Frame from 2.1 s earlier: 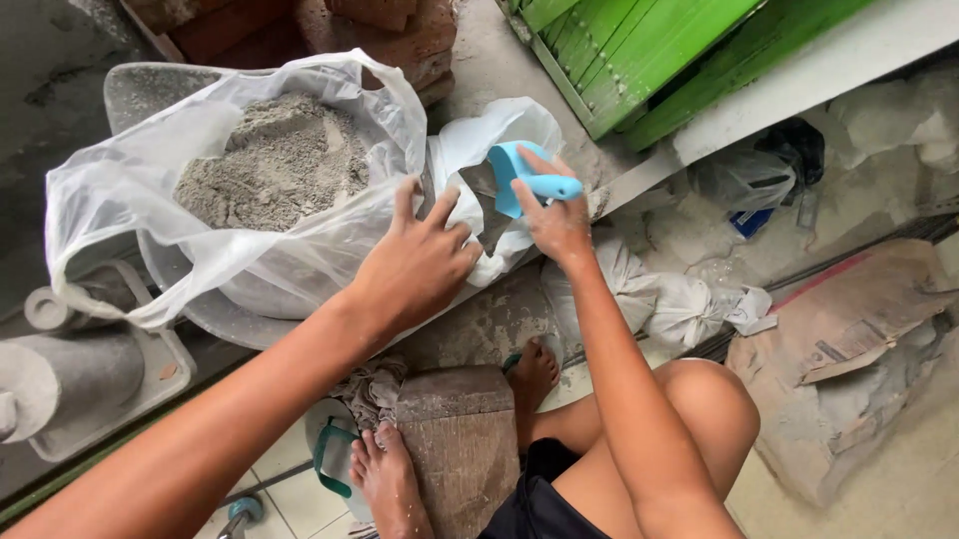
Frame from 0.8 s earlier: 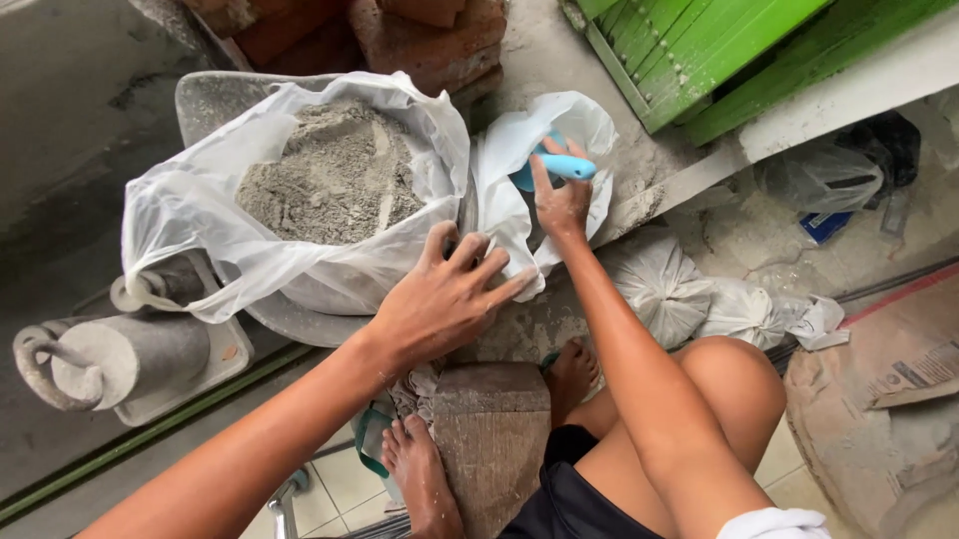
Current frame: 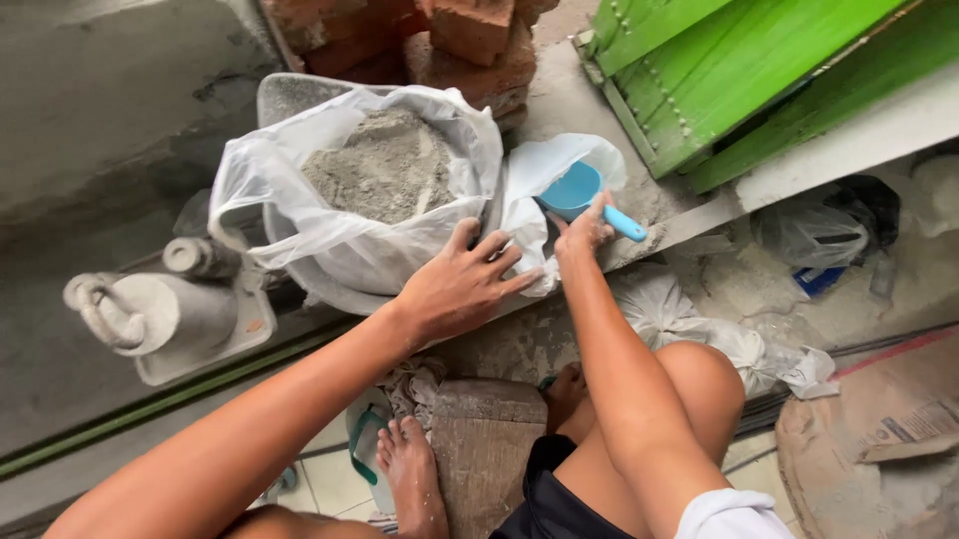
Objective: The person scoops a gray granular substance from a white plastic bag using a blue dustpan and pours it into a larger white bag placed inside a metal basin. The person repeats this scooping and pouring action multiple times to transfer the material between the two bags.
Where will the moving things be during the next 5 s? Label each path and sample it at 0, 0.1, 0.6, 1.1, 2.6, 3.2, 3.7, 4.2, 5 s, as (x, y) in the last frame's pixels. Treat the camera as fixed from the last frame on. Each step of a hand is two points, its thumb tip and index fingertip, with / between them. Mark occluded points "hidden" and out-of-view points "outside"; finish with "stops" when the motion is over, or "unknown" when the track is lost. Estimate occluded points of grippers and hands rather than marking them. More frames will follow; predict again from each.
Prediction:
blue plastic scoop: (581, 195) (588, 190) (633, 201) (650, 146) (563, 229) (585, 208) (581, 178) (558, 177) (560, 169)
small white plastic bag: (551, 202) (552, 200) (551, 228) (545, 239) (563, 206) (554, 197) (552, 195) (533, 187) (535, 186)
left hand: (488, 291)/(528, 270) (495, 286)/(529, 268) (506, 282)/(527, 266) (358, 192)/(356, 141) (502, 276)/(501, 277) (525, 284)/(511, 283) (528, 286)/(518, 279) stops
right hand: (609, 187)/(607, 214) (615, 190)/(610, 216) (685, 222)/(669, 220) (751, 206)/(702, 170) (566, 225)/(569, 206) (616, 206)/(616, 197) (600, 176)/(605, 169) (562, 177)/(564, 165) (547, 173)/(549, 155)

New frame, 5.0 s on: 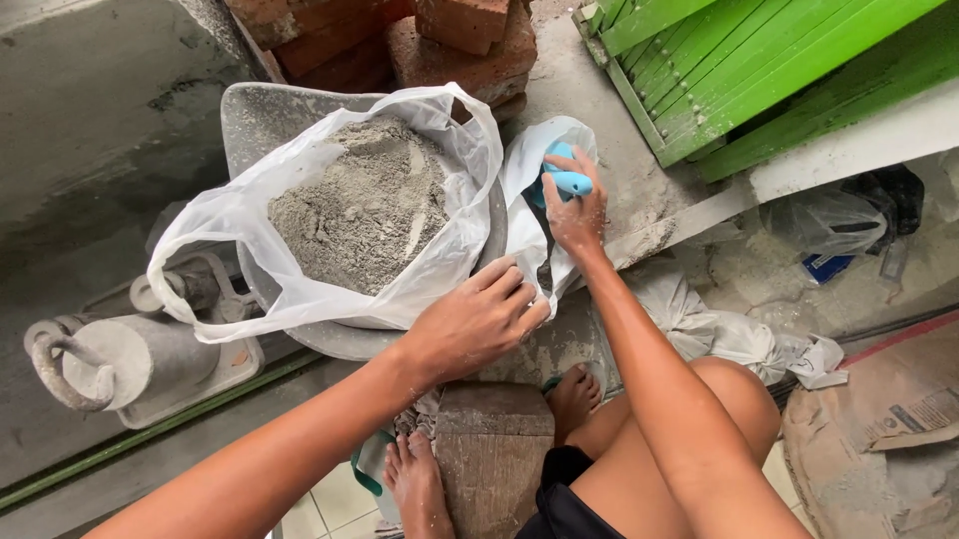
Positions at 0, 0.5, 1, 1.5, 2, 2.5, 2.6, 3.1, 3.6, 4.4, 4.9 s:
blue plastic scoop: (560, 172) (571, 174) (637, 147) (593, 147) (473, 253) (643, 201) (598, 199) (604, 175) (562, 200) (577, 186) (592, 171)
small white plastic bag: (539, 210) (536, 206) (556, 217) (554, 288) (554, 288) (562, 228) (552, 220) (557, 219) (559, 222) (562, 221) (552, 207)
large white plastic bag of gray powder: (352, 213) (352, 213) (352, 213) (352, 213) (356, 245) (358, 219) stops
left hand: (528, 313)/(525, 305) (525, 310)/(523, 302) (528, 307)/(532, 293) (284, 210)/(181, 147) (210, 236)/(185, 241) (541, 291)/(567, 278) (529, 301)/(542, 296) (530, 333)/(532, 325) (520, 337)/(534, 324) (524, 343)/(537, 327) (521, 349)/(537, 327)
right hand: (547, 176)/(549, 157) (573, 166)/(580, 153) (710, 176)/(696, 162) (735, 215)/(709, 139) (533, 312)/(521, 277) (675, 198)/(681, 178) (618, 202)/(628, 178) (587, 196)/(579, 169) (572, 195)/(574, 172) (577, 191)/(582, 169) (599, 161)/(604, 152)

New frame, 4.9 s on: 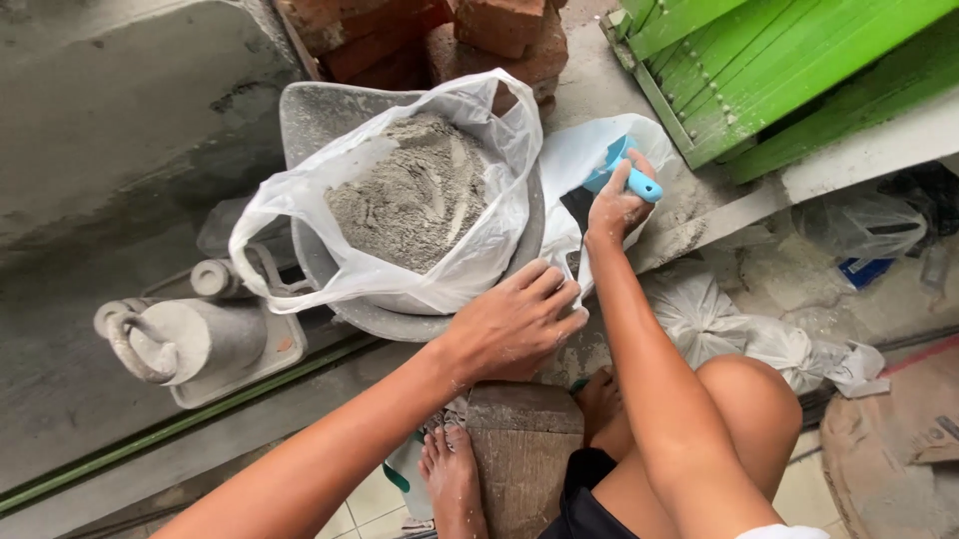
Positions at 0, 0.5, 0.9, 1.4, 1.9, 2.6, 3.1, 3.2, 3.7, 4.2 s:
blue plastic scoop: (622, 169) (619, 171) (668, 175) (700, 138) (460, 254) (729, 137) (609, 227) (618, 218) (591, 229) (596, 205)
small white plastic bag: (587, 195) (581, 200) (598, 225) (621, 391) (621, 391) (621, 391) (605, 233) (605, 231) (603, 219) (592, 212)
large white plastic bag of gray powder: (405, 198) (405, 198) (405, 198) (405, 198) (397, 231) (409, 214) stops
left hand: (554, 336)/(570, 314) (562, 317)/(567, 308) (567, 316)/(586, 289) (340, 196)/(253, 142) (236, 191)/(261, 174) (579, 275)/(579, 228) (522, 293)/(526, 298) (520, 295)/(521, 302) (556, 311)/(546, 311) (559, 309)/(553, 305)
right hand: (628, 159)/(633, 150) (646, 173)/(650, 165) (756, 203)/(730, 189) (903, 181)/(812, 148) (547, 304)/(527, 255) (834, 180)/(842, 134) (607, 226)/(614, 196) (604, 228)/(608, 199) (588, 230)/(585, 207) (596, 210)/(605, 181)

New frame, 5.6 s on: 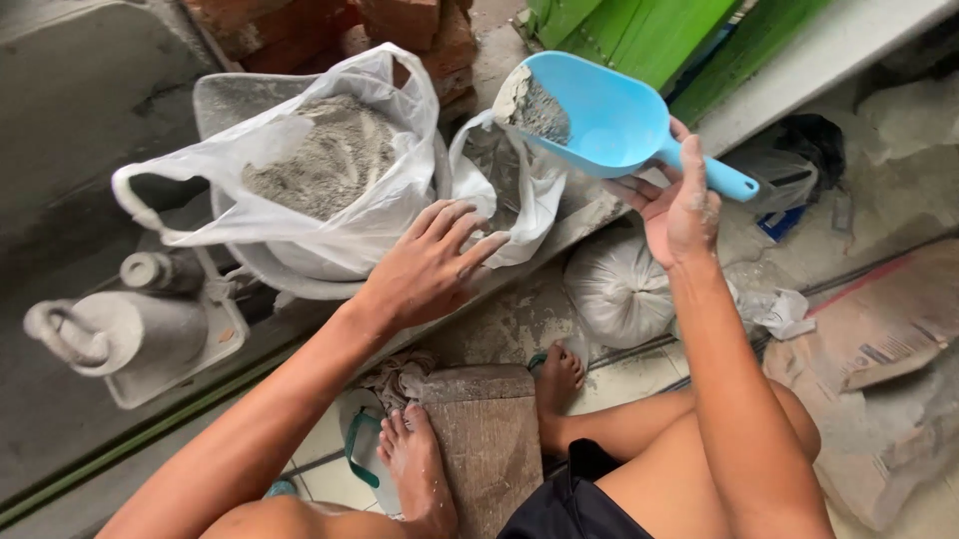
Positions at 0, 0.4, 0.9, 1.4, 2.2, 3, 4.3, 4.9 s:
blue plastic scoop: (602, 118) (485, 74) (330, 169) (337, 113) (656, 67) (515, 186) (505, 197) (572, 179)
small white plastic bag: (503, 186) (515, 174) (515, 174) (515, 174) (515, 174) (499, 176) (501, 159) (508, 170)
left hand: (484, 269)/(498, 240) (279, 136)/(210, 75) (215, 128)/(206, 166) (171, 120)/(157, 140) (475, 73)/(442, 60) (474, 251)/(466, 261) (474, 241)/(469, 246) (475, 238)/(475, 241)
right hand: (696, 141)/(665, 120) (602, 95)/(574, 50) (375, 204)/(353, 140) (396, 196)/(376, 132) (751, 122)/(745, 85) (510, 184)/(509, 164) (530, 198)/(523, 188) (630, 189)/(618, 177)

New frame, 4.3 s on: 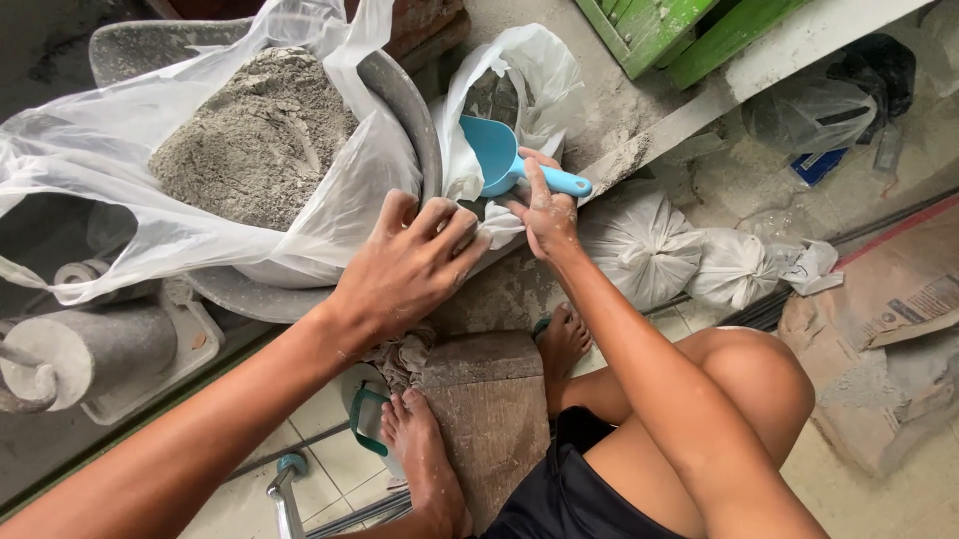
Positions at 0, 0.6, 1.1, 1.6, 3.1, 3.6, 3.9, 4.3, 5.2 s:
blue plastic scoop: (503, 159) (584, 135) (611, 31) (411, 64) (220, 169) (207, 147) (371, 6) (605, 31) (521, 123)
small white plastic bag: (498, 132) (507, 144) (488, 178) (488, 178) (488, 178) (488, 178) (488, 178) (488, 178) (484, 135)
large white plastic bag of gray powder: (247, 153) (247, 153) (247, 153) (278, 183) (228, 209) (240, 191) (268, 188) (266, 163) (257, 152)
left hand: (468, 243)/(462, 249) (469, 239)/(469, 242) (237, 101)/(153, 5) (139, 197)/(80, 173) (12, 143)/(43, 191) (28, 129)/(17, 165) (177, 106)/(149, 121) (415, 97)/outside (465, 239)/(465, 242)
right hand: (533, 160)/(524, 147) (656, 149)/(641, 131) (779, 72)/(722, 19) (610, 76)/outside (320, 181)/(277, 119) (335, 228)/(278, 189) (554, 60)/outside (732, 67)/(729, 13) (512, 143)/(504, 120)

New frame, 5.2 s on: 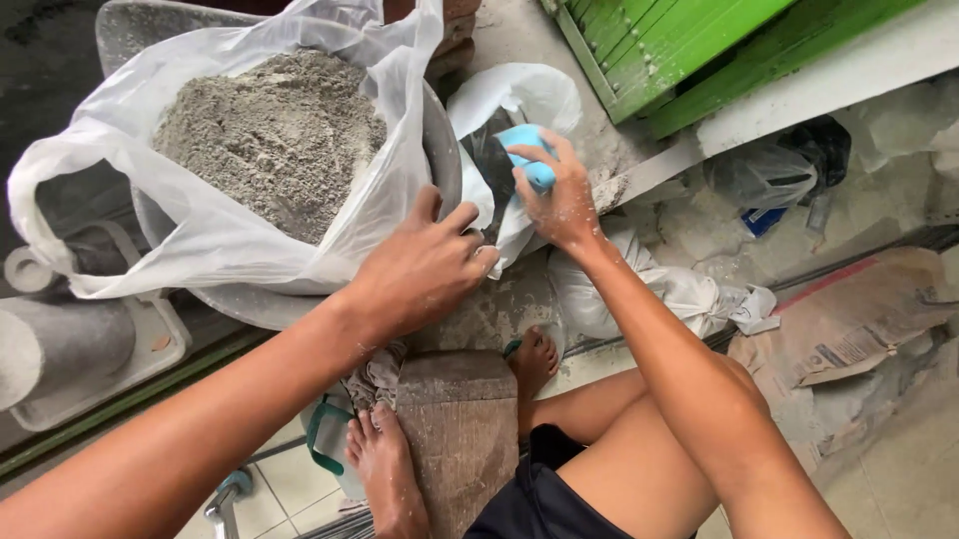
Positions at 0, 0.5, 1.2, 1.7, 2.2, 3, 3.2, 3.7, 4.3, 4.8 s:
blue plastic scoop: (526, 153) (548, 141) (544, 110) (503, 152) (518, 160) (617, 53) (563, 72) (477, 170) (535, 163) (509, 172)
small white plastic bag: (503, 162) (511, 157) (506, 157) (502, 159) (514, 170) (535, 225) (535, 225) (535, 225) (510, 182) (507, 182)
left hand: (472, 259)/(471, 261) (469, 262)/(471, 264) (474, 260)/(470, 265) (472, 259)/(471, 259) (469, 263)/(469, 259) (403, 195)/(391, 157) (201, 133)/outside (97, 133)/(13, 105) (457, 282)/(466, 276) (459, 303)/(454, 301)
right hand: (515, 170)/(511, 147) (539, 158)/(537, 134) (545, 100)/(546, 86) (512, 170)/(497, 148) (556, 147)/(549, 137) (778, 113)/(720, 75) (773, 180)/(714, 92) (619, 258)/(622, 165) (524, 183)/(522, 154) (522, 174)/(517, 167)

